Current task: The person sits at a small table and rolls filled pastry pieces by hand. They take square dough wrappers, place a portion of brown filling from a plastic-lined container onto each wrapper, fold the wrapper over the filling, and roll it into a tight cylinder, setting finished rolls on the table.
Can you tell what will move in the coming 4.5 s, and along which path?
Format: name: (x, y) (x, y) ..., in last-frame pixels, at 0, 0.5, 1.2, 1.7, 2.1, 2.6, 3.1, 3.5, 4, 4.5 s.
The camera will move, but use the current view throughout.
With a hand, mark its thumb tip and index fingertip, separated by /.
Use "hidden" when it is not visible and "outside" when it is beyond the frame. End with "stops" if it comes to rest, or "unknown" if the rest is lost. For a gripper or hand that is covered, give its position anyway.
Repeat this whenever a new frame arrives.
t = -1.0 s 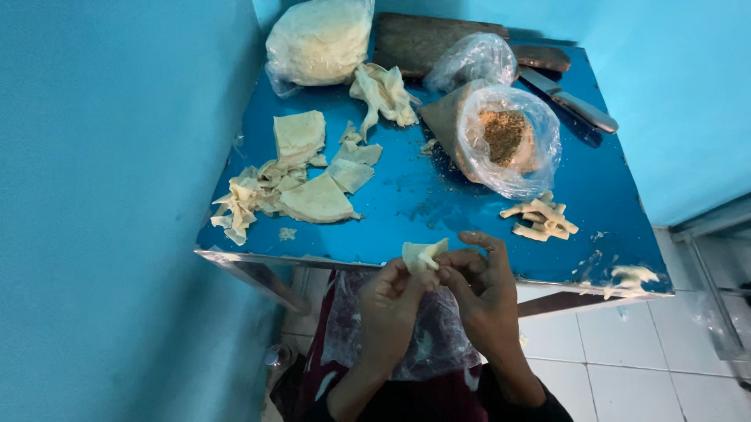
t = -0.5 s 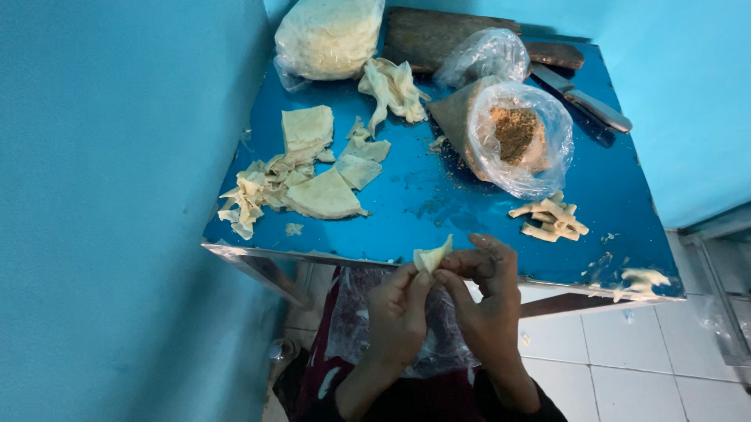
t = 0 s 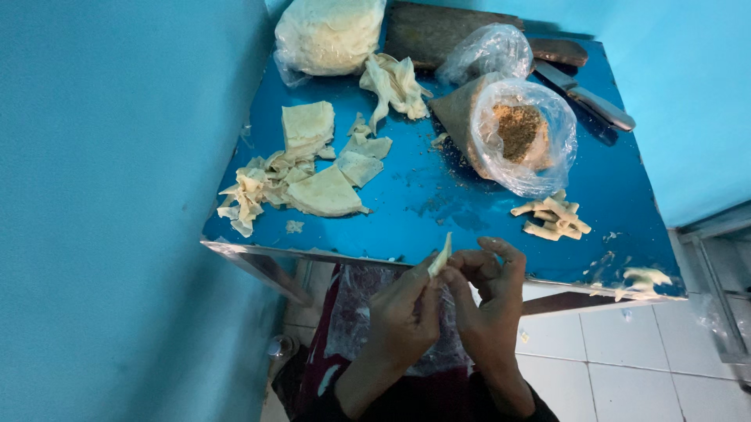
small stack of dough wrappers: (440, 258) (440, 266) (399, 248) (323, 197) stops
single thin dough wrapper: hidden hidden (508, 274) (458, 242) stops
torn dough wrapper scrap: (359, 168) (359, 168) (359, 168) (359, 168) (359, 168) (359, 168) (359, 168) (359, 168) (349, 160) (389, 134)
left hand: (435, 278)/(438, 259) (432, 277)/(434, 272) (379, 232)/(380, 230) (403, 243)/(409, 219) (431, 271)/(435, 255) (435, 278)/(443, 257) (433, 274)/(443, 250) (432, 269)/(439, 247) (429, 265)/(435, 247) (362, 196)/(365, 180)
right hand: (447, 275)/(482, 242) (457, 274)/(483, 247) (535, 280)/(534, 249) (504, 242)/(514, 213) (543, 257)/(518, 230) (672, 317)/(635, 275) (500, 249)/(455, 224) (501, 242)/(462, 219) (368, 168)/(349, 147) (394, 118)/(378, 83)

